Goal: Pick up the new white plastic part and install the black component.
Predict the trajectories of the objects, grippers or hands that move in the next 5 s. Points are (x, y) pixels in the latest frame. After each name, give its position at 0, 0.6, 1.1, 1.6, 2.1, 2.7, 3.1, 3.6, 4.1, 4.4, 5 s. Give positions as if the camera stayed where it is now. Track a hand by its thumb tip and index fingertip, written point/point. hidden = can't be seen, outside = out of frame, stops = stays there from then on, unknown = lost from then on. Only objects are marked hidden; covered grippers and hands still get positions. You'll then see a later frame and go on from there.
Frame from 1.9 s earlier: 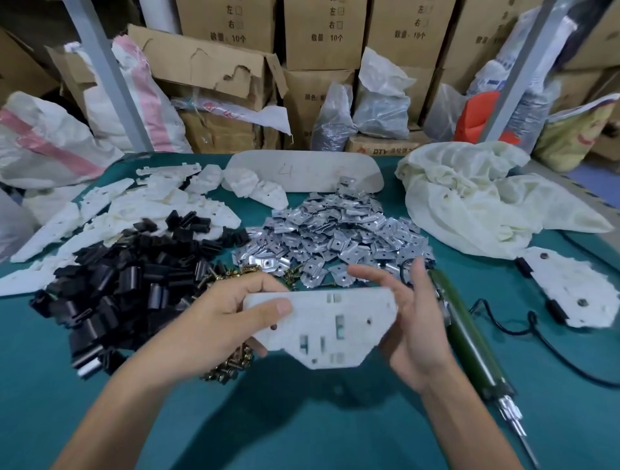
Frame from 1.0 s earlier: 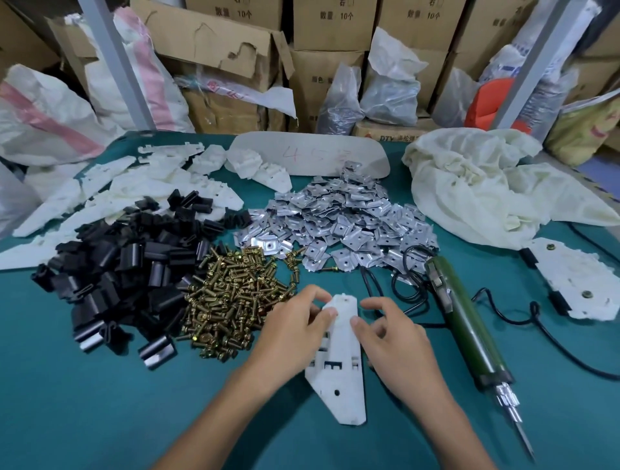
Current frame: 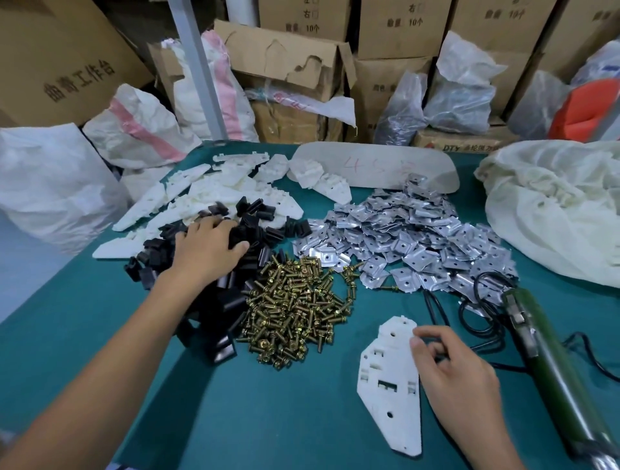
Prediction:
white plastic plate: (391, 385) (391, 385) (391, 385) (391, 385) (401, 386) (414, 381) (413, 380) (410, 382) (415, 396) (413, 392) (398, 345)
black plastic clip: hidden hidden (280, 239) (426, 333) (437, 334) (445, 335) (435, 334) (420, 334) (426, 338) (429, 341) (398, 295)
black plastic clip: hidden hidden hidden hidden hidden (357, 322) (357, 322) (357, 322) (357, 322) (358, 325) (447, 361)
left hand: (245, 242)/(234, 223) (246, 238)/(240, 225) (291, 241)/(298, 238) (374, 312)/(377, 288) (426, 372)/(390, 316) (438, 371)/(412, 319) (430, 367)/(407, 314) (423, 352)/(406, 312) (425, 354)/(400, 336) (426, 355)/(398, 325) (401, 310)/(388, 304)
right hand: (411, 343)/(413, 344) (415, 342)/(416, 348) (416, 334)/(422, 318) (433, 326)/(434, 308) (449, 330)/(436, 318) (452, 333)/(429, 318) (441, 329)/(428, 315) (429, 330)/(427, 318) (349, 314)/(352, 302) (355, 319)/(370, 316) (452, 355)/(439, 352)

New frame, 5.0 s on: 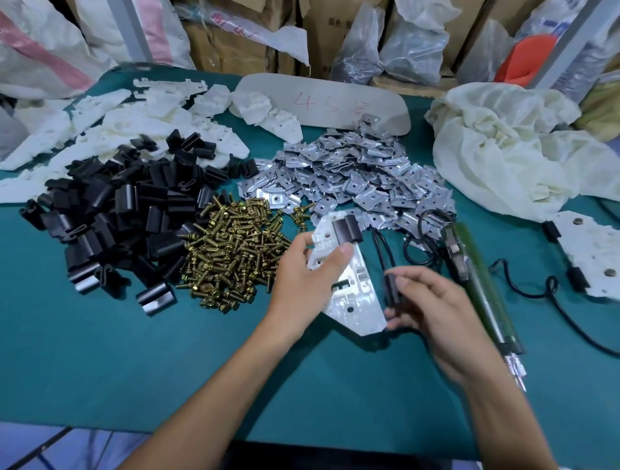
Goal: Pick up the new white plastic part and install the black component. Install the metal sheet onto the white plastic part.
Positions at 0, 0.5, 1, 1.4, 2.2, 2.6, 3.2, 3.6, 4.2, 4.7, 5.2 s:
white plastic plate: (347, 278) (346, 279) (345, 281) (354, 299) (344, 311) stops
black plastic clip: (348, 230) (344, 232) (345, 236) (366, 256) (373, 273) stops
black plastic clip: (391, 290) (380, 302) (369, 310) (376, 335) (368, 344) stops
small metal sheet: hidden hidden hidden hidden hidden hidden hidden hidden hidden (338, 225) (355, 267)
left hand: (350, 245)/(338, 241) (347, 245)/(330, 246) (347, 249)/(329, 247) (364, 273)/(343, 245) (335, 206)/(319, 189) (321, 203)/(317, 188) (313, 204)/(317, 188) (315, 192)/(323, 183) (326, 194)/(339, 185) (325, 226)/(325, 205) (339, 267)/(336, 248)
right hand: (396, 284)/(385, 282) (383, 295)/(370, 291) (374, 305)/(377, 294) (376, 286)/(381, 307) (382, 255)/(379, 271) (380, 256)/(379, 271) (380, 256)/(382, 273) (383, 255)/(382, 271) (383, 253)/(382, 272) (389, 253)/(389, 271) (390, 264)/(381, 270)

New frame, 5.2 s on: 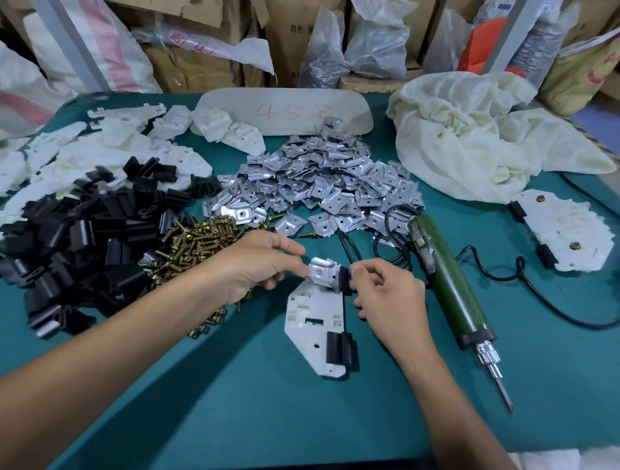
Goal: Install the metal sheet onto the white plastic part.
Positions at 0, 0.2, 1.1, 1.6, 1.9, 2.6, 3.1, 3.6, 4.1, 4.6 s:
black plastic clip: (340, 349) (340, 349) (340, 349) (340, 349) (342, 350) (346, 362) (335, 358) (326, 359) (333, 366) (322, 365)
left hand: (307, 275)/(304, 256) (307, 276)/(304, 258) (295, 247)/(274, 277) (319, 282)/(314, 246) (326, 285)/(314, 253) (325, 295)/(311, 258) (313, 277)/(319, 298) (316, 277)/(320, 291) (309, 278)/(312, 303) (293, 265)/(324, 277)
right hand: (358, 266)/(349, 273) (357, 268)/(348, 274) (351, 272)/(343, 273) (354, 271)/(343, 272) (349, 272)/(342, 269) (340, 273)/(346, 268) (346, 268)/(353, 257) (345, 270)/(351, 258) (343, 270)/(347, 255) (334, 276)/(337, 246)

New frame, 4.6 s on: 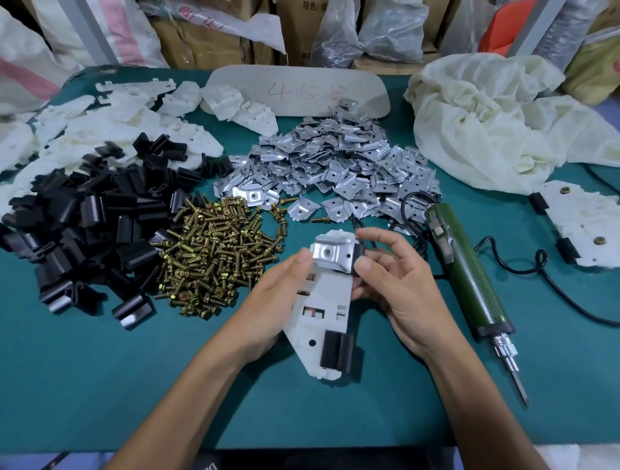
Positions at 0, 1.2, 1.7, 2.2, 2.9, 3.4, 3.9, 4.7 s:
black plastic clip: (357, 259) (355, 255) (354, 253) (349, 257) (349, 256) (348, 255) (348, 256) (346, 251)
black plastic clip: (337, 351) (336, 347) (347, 332) (347, 329) (353, 328) (354, 325) stops
small metal sheet: (303, 208) (303, 208) (303, 208) (305, 207) (327, 325) (330, 326) (330, 326) (326, 329)
left hand: (309, 249)/(340, 263) (307, 246)/(340, 263) (317, 246)/(310, 239) (309, 214)/(295, 189) (317, 343)/(325, 288) (324, 344)/(335, 285) (324, 346)/(334, 285) (319, 351)/(328, 291)
right hand: (351, 262)/(355, 232) (350, 270)/(355, 243) (357, 256)/(356, 234) (363, 252)/(361, 235) (374, 318)/(362, 313) (358, 321)/(352, 315) (358, 322)/(350, 317) (345, 324)/(351, 310)

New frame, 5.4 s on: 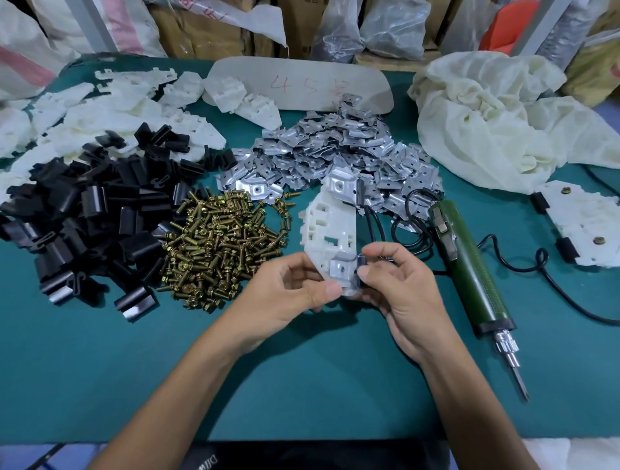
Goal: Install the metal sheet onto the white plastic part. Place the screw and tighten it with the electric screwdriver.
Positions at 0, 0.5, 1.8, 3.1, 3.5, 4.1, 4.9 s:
white plastic plate: (330, 235) (324, 243) (313, 243) (322, 248) (345, 273) (324, 310) (324, 310)
black plastic clip: (360, 192) (348, 199) (337, 195) (342, 209) (294, 306) (285, 339) (285, 339)
black plastic clip: (361, 266) (357, 276) (350, 274) (365, 274) (390, 295) (367, 338) (367, 338)
small metal sheet: (341, 186) (328, 197) (316, 196) (322, 205) hidden hidden hidden
small metal sheet: (344, 271) (339, 281) (325, 278) (338, 270) hidden hidden hidden
brass screw: (326, 215) (326, 215) (326, 215) (326, 215) (326, 215) (324, 216) (369, 295)
left hand: (339, 290)/(339, 268) (337, 286)/(331, 233) (307, 256)/(289, 210) (300, 265)/(297, 211) (322, 264)/(320, 257) (298, 212)/(298, 215) (295, 260)/(296, 249)
right hand: (357, 272)/(362, 255) (354, 277)/(358, 259) (345, 278)/(346, 258) (358, 300)/(353, 255) (431, 234)/(381, 240) (334, 217)/(326, 210) (378, 294)/(373, 283)

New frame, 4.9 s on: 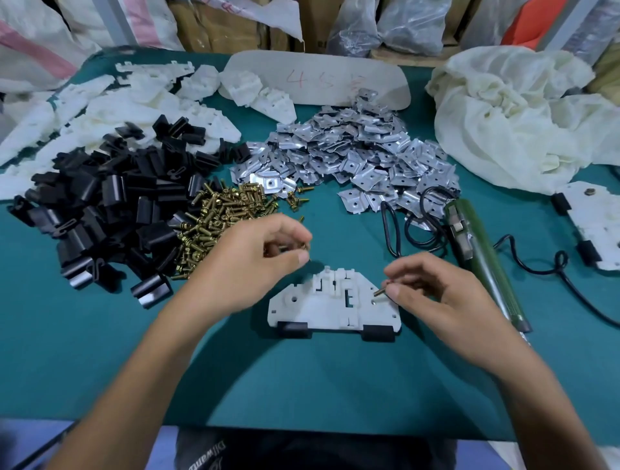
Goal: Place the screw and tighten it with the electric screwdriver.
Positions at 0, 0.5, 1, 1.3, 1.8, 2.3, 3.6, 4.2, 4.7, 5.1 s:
brass screw: (302, 248) (290, 293) stops
left hand: (307, 254)/(308, 242) (288, 299)/(296, 287) (304, 302)/(311, 292) (302, 300)/(311, 283) (305, 304)/(312, 270) (304, 303)/(312, 265) (304, 302)/(306, 272) (291, 304)/(304, 271) (305, 305)/(298, 287) (300, 302)/(301, 292)
right hand: (390, 290)/(385, 279) (381, 301)/(372, 294) (369, 307)/(377, 303) (371, 310)/(376, 300) (372, 312)/(374, 298) (372, 308)/(374, 299) (369, 308)/(369, 291) (372, 309)/(369, 292) (371, 308)/(369, 290) (471, 263)/(491, 242)

